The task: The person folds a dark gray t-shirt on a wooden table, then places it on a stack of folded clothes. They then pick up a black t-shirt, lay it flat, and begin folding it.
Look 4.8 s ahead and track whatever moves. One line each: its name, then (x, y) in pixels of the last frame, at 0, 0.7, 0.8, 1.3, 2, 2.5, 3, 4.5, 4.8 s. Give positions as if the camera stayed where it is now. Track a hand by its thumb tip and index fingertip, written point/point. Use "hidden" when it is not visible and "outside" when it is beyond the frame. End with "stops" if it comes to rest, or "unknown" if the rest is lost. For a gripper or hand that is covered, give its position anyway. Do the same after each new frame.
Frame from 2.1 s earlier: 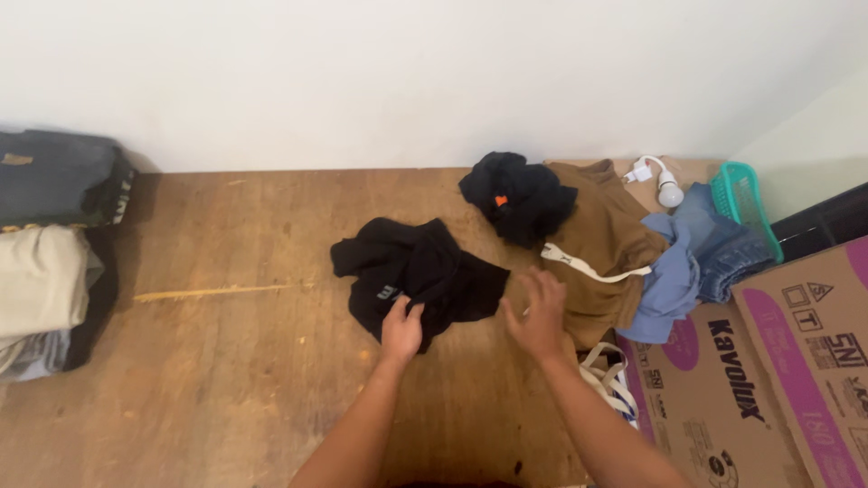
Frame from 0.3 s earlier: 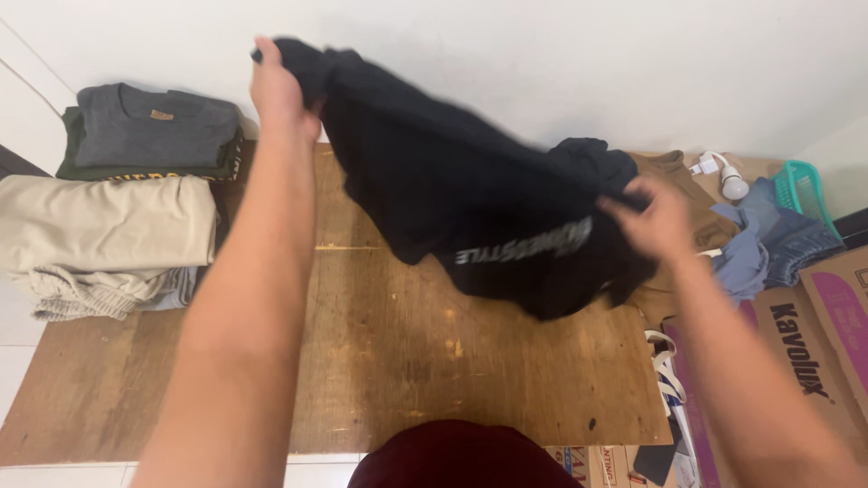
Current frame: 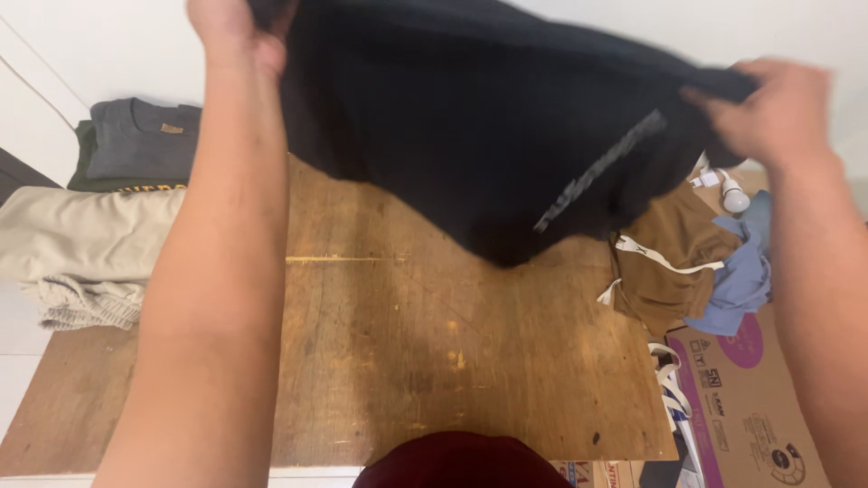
black printed t-shirt: (495, 122) (435, 252) (429, 263) (421, 259) (407, 271) (420, 291) (445, 252) (459, 236) (457, 245)
right hand: (689, 106)/(717, 94) (586, 335)/(586, 318) (581, 342)/(583, 324) (531, 327)/(538, 312) (502, 337)/(513, 317) (516, 321)/(533, 296) (655, 230)/(679, 232) (565, 145)/(586, 121) (566, 277)/(568, 277)

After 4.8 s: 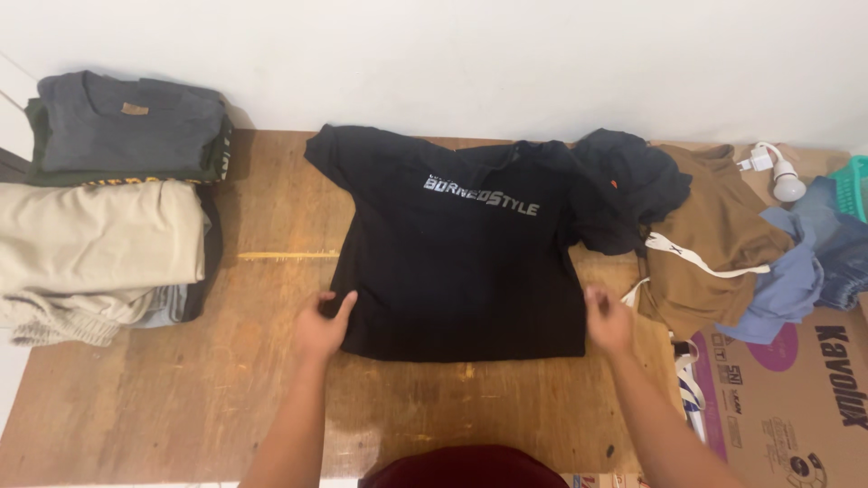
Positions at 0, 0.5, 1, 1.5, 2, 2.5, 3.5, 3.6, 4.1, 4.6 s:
black printed t-shirt: (464, 251) (459, 256) (453, 262) (458, 257) (459, 262) (462, 253) (449, 291) (450, 296) (470, 308) (466, 295)
left hand: (354, 298)/(329, 295) (347, 346)/(326, 329) (345, 325)/(329, 328) (349, 357)/(349, 349) (355, 341)/(342, 333) (346, 354)/(341, 338) (388, 429)/(352, 406) (387, 441)/(346, 418) (369, 377)/(328, 343) (407, 239)/(389, 210)
right hand: (586, 288)/(587, 286) (555, 342)/(566, 339) (587, 298)/(593, 305) (554, 354)/(560, 351) (547, 345)/(572, 336) (590, 301)/(592, 301) (540, 336)/(552, 335) (548, 347)/(565, 347) (571, 412)/(586, 427) (588, 345)/(626, 356)

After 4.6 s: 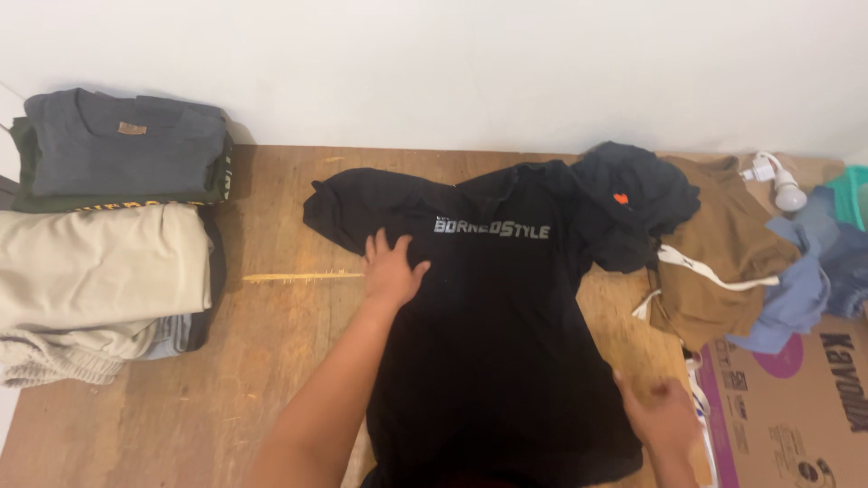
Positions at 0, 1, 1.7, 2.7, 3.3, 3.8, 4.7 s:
black printed t-shirt: (486, 323) (437, 285) (438, 309) (445, 335) (449, 349) (446, 359) (444, 360)
left hand: (426, 267)/(407, 237) (368, 227)/(306, 178) (389, 345)/(360, 320) (370, 428)/(317, 412) (330, 452)/(325, 444) outside (291, 475)/(265, 479)
right hand: (614, 375)/(652, 386) (480, 230)/(512, 199) (480, 243)/(509, 198) (577, 427)/(597, 431) (596, 446)/(591, 443) outside (612, 468)/(610, 467)

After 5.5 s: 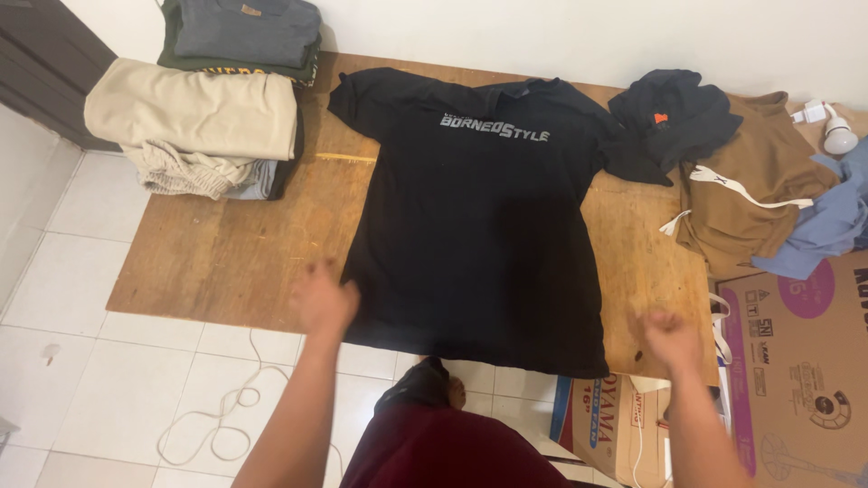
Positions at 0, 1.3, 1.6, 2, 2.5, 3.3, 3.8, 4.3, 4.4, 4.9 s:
black printed t-shirt: (477, 220) (470, 194) (482, 174) (492, 166) (514, 141) (493, 172) (492, 164) stops
left hand: (350, 286)/(330, 260) (527, 164)/(530, 136) (526, 159)/(539, 127) (528, 160)/(541, 121) (527, 158)/(543, 120) (483, 104)/(482, 82) (452, 47)/(446, 51) (485, 94)/(468, 75) (511, 116)/(491, 96) (541, 156)/(516, 134)
right hand: (638, 317)/(649, 320) (599, 165)/(618, 160) (627, 125)/(633, 118) (611, 134)/(634, 119) (686, 101)/(694, 102) (544, 96)/(549, 97) (534, 118)/(532, 79) (537, 115)/(544, 71) (543, 102)/(553, 71) (595, 134)/(612, 114)

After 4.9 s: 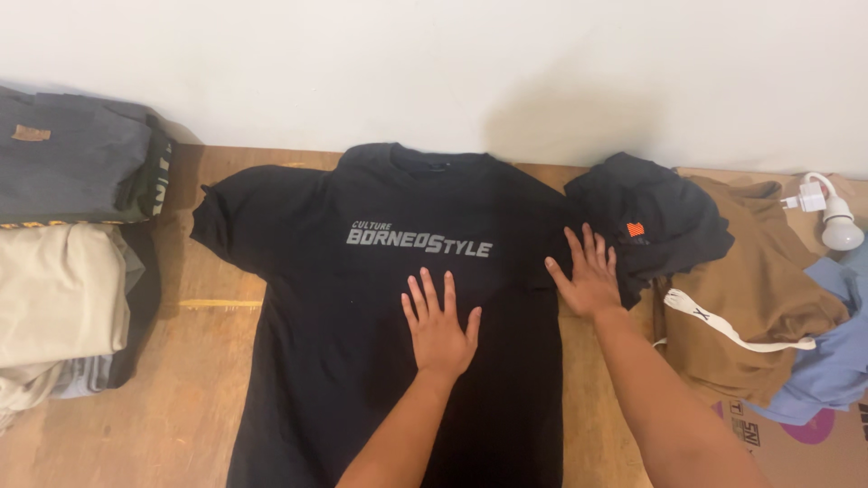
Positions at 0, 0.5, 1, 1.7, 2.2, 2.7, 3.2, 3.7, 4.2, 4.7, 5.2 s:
black printed t-shirt: (410, 319) (363, 338) (370, 390) (458, 407) (420, 394) outside (408, 306) (415, 308) (417, 318) (409, 356) (411, 378)
left hand: (478, 310)/(445, 274) (454, 284)/(445, 290) (506, 317)/(499, 290) (270, 240)/(249, 203) (231, 309)/(194, 221) outside (290, 187)/(279, 167) (337, 368)/(286, 357) (331, 396)/(331, 379) (331, 445)/(313, 410) outside/(263, 473)
right hand: (549, 262)/(570, 229) (478, 330)/(466, 311) (509, 297)/(507, 275) (758, 290)/(781, 294) (781, 394)/(764, 342) outside (552, 190)/(571, 169) (535, 386)/(553, 376) (515, 415)/(515, 410) (518, 421)/(498, 413) outside

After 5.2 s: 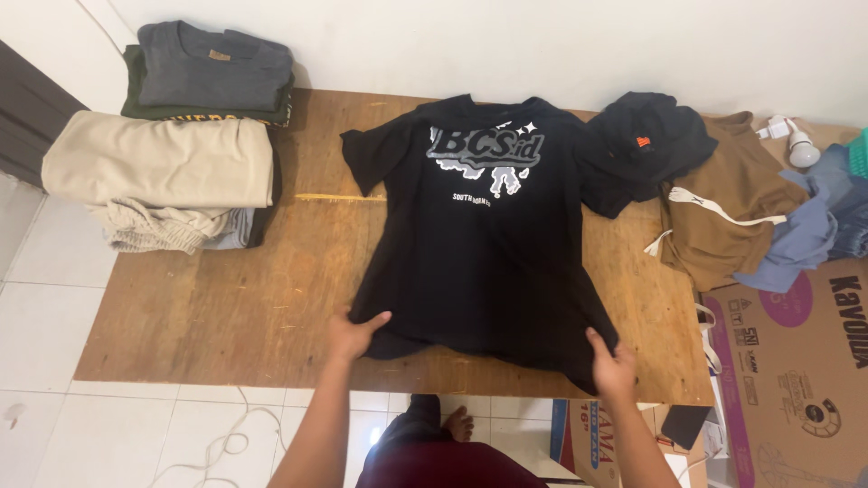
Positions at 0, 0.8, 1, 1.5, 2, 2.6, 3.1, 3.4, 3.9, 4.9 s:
black printed t-shirt: (483, 241) (487, 263) (485, 255) (478, 242) (472, 193) (463, 170) (463, 173) (433, 145) (437, 154) (443, 160)
left hand: (389, 317)/(368, 315) (366, 352)/(333, 336) (371, 313)/(338, 299) (378, 210)/(372, 194) (342, 140)/(343, 139) (353, 111)/(321, 91) (320, 99)/(317, 101) (317, 53)/(316, 58) (335, 74)/(330, 82) (347, 90)/(341, 82)
right hand: (589, 333)/(590, 340) (628, 391)/(645, 393) (618, 369)/(638, 369) (489, 227)/(501, 223) (457, 114)/(466, 108) (416, 123)/(444, 91) (362, 108)/(370, 98) (325, 92)/(334, 66) (345, 74)/(353, 88) (329, 77)/(345, 92)

